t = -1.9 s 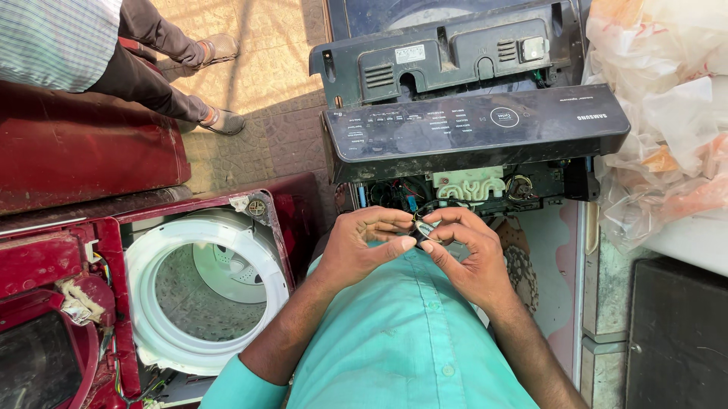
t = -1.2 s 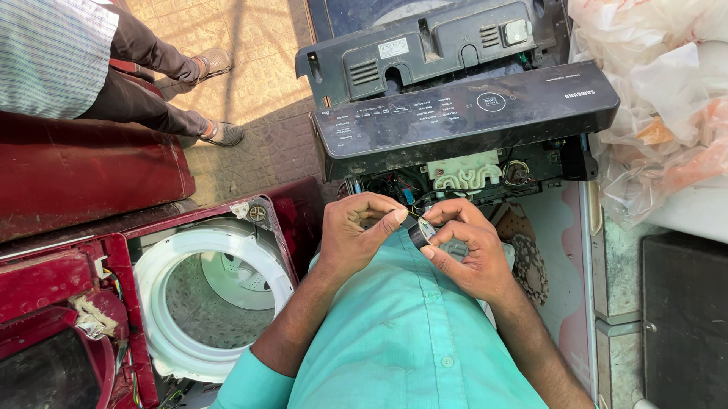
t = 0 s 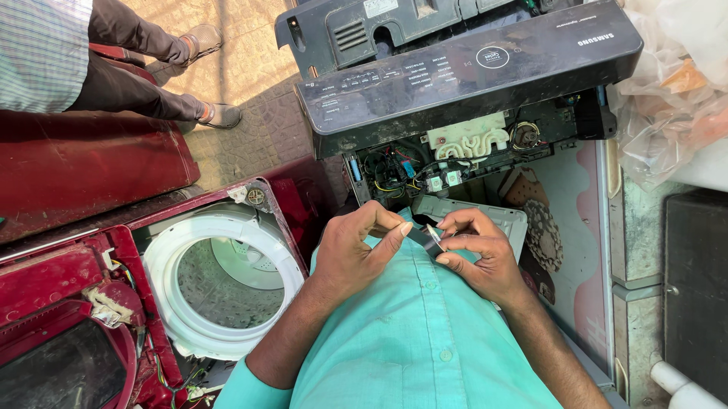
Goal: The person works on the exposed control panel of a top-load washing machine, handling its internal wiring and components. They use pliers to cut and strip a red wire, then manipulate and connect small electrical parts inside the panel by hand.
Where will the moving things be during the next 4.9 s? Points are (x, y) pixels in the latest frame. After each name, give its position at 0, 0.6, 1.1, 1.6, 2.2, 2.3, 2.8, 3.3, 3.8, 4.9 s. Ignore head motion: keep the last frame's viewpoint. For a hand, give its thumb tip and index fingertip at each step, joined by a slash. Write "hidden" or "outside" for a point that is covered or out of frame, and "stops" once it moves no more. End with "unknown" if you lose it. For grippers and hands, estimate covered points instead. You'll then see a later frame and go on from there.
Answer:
black electrical tape roll: (432, 242) (421, 216) (425, 207) (476, 184) hidden hidden hidden (391, 2) (397, 23) (397, 23)
short strip of black tape: hidden hidden hidden hidden hidden hidden hidden (530, 192) hidden (432, 221)
left hand: (409, 228)/(395, 226) (437, 267)/(434, 253) (448, 265)/(450, 263) (480, 273)/(505, 244) (470, 258)/(440, 268) (466, 252)/(440, 265) (472, 259)/(444, 269) (409, 23)/(400, 15) (460, 177)/(447, 177) (427, 227)/(426, 228)
right hand: (436, 262)/(437, 247) (443, 227)/(429, 251) (439, 226)/(431, 229) (478, 209)/(475, 208) (442, 267)/(454, 262) (440, 262)/(455, 260) (434, 187)/(440, 198) (527, 195)/(523, 185) (460, 234)/(467, 195) (453, 239)/(423, 230)

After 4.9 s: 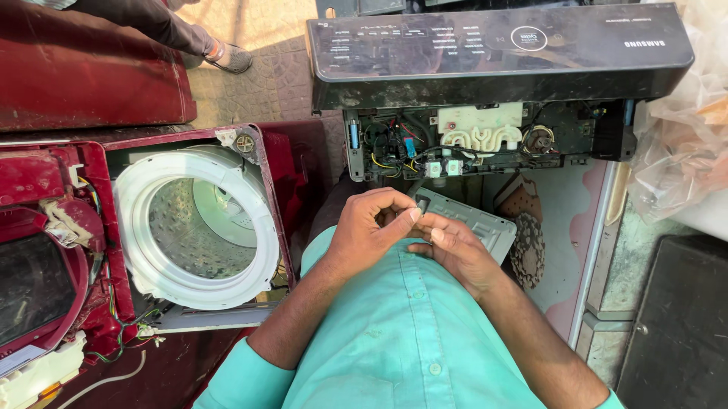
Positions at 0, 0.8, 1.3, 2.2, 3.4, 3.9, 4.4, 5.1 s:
short strip of black tape: (421, 207) (498, 173) (435, 131) hidden hidden (422, 119) stops
left hand: (415, 212)/(413, 212) (387, 152)/(386, 126) (388, 140)/(399, 119) (397, 128)/(388, 120) (383, 127)/(391, 115) (385, 119)/(386, 118) stops
right hand: (439, 230)/(409, 216) (477, 168)/(476, 168) (430, 116)/(434, 125) (415, 119)/(427, 134) (399, 113)/(404, 125) (395, 115)/(396, 113) (400, 120)/(400, 121) (398, 115)/(396, 121)

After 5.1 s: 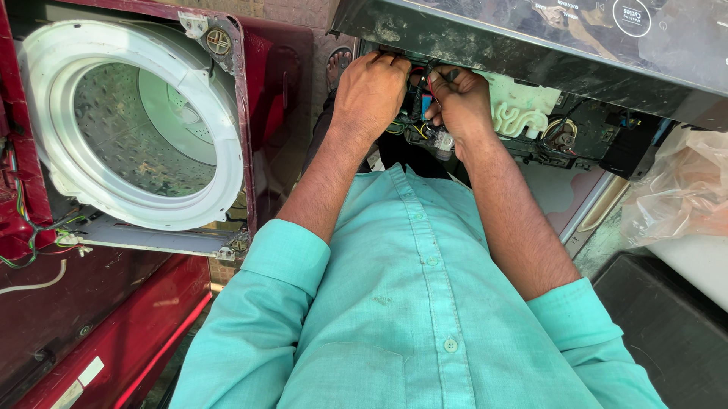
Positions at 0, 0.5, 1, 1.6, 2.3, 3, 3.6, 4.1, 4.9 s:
short strip of black tape: (450, 75) (450, 76) (477, 83) (477, 148) (441, 144) (453, 151) (455, 156) (471, 147) hidden
red wire with taped joint: (428, 82) (423, 79) (428, 79) (428, 79) (428, 79) (428, 79) (436, 82) (437, 80) (444, 83)
left hand: (405, 63)/(409, 54) (406, 63)/(409, 54) (414, 90)/(415, 73) (444, 162)/(442, 153) (439, 175)/(435, 170) (405, 85)/(399, 68) (403, 57)/(402, 61) (413, 76)/(403, 72) (417, 72)/(423, 61)
right hand: (423, 60)/(418, 67) (427, 62)/(417, 63) (451, 78)/(454, 79) (456, 153)/(452, 150) (453, 181)/(450, 146) (459, 158)/(461, 153) (459, 163)/(458, 159) (474, 153)/(476, 146) (455, 69)/(459, 70)

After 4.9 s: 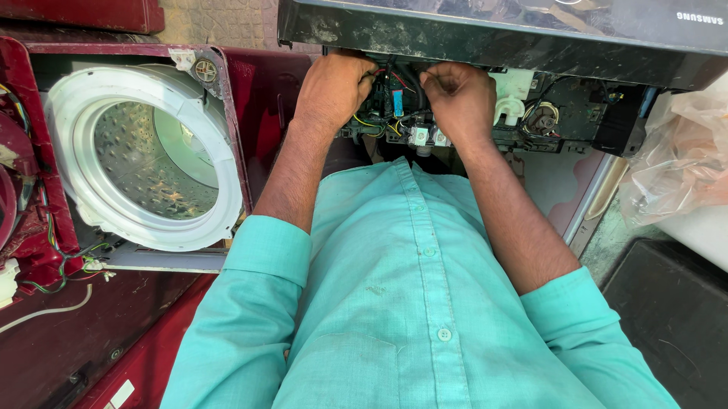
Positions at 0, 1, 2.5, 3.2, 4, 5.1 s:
red wire with taped joint: (398, 77) (385, 69) (383, 76) (385, 80) (381, 82) (383, 75)
left hand: (378, 72)/(384, 61) (387, 60)/(387, 50) (389, 54)/(398, 44) (379, 63)/(389, 55) (384, 69)/(384, 58) (387, 62)/(374, 55)
right hand: (416, 65)/(421, 66) (391, 71)/(393, 62) (389, 75)/(388, 66) (387, 78)/(387, 81) (393, 86)/(385, 64) (402, 88)/(380, 70)

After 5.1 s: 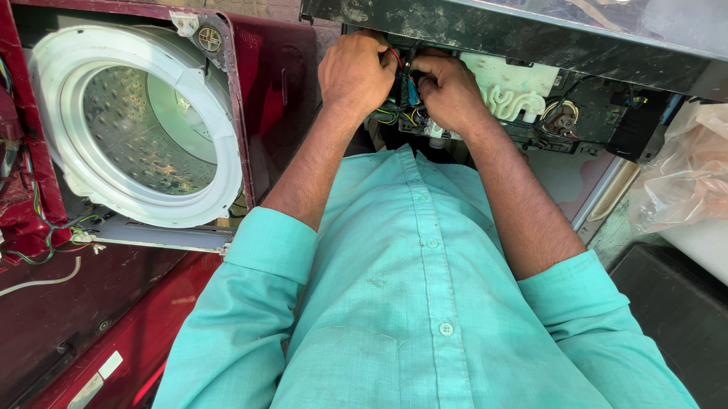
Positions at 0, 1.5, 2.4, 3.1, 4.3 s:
left hand: (402, 47)/(389, 38) (408, 58)/(403, 47) (399, 53)/(408, 41) (402, 50)/(404, 40) (393, 73)/(401, 48)
right hand: (415, 75)/(394, 54) (414, 65)/(421, 56) (387, 70)/(410, 54) (388, 61)/(412, 73) (389, 71)/(407, 78)

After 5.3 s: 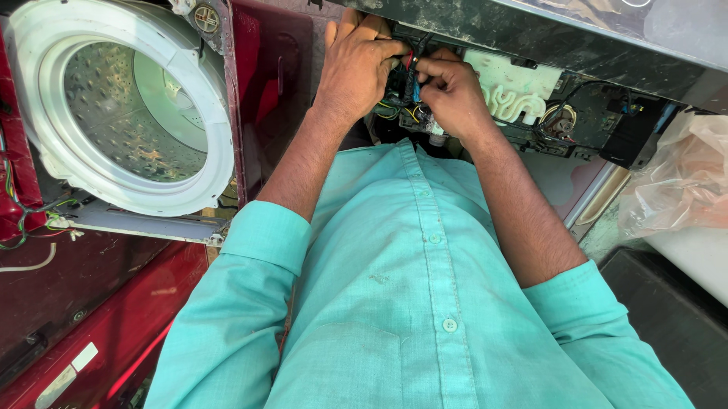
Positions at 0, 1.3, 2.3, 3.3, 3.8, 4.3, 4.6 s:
left hand: (402, 44)/(423, 31) (407, 34)/(420, 27) (420, 30)/(416, 25) (418, 35)/(420, 28) (416, 26)/(413, 17) unknown
right hand: (417, 83)/(392, 49) (410, 62)/(407, 43) (409, 62)/(408, 66) (404, 46)/(408, 51) (407, 54)/(401, 39) (404, 61)/(394, 50) (403, 66)/(406, 63)

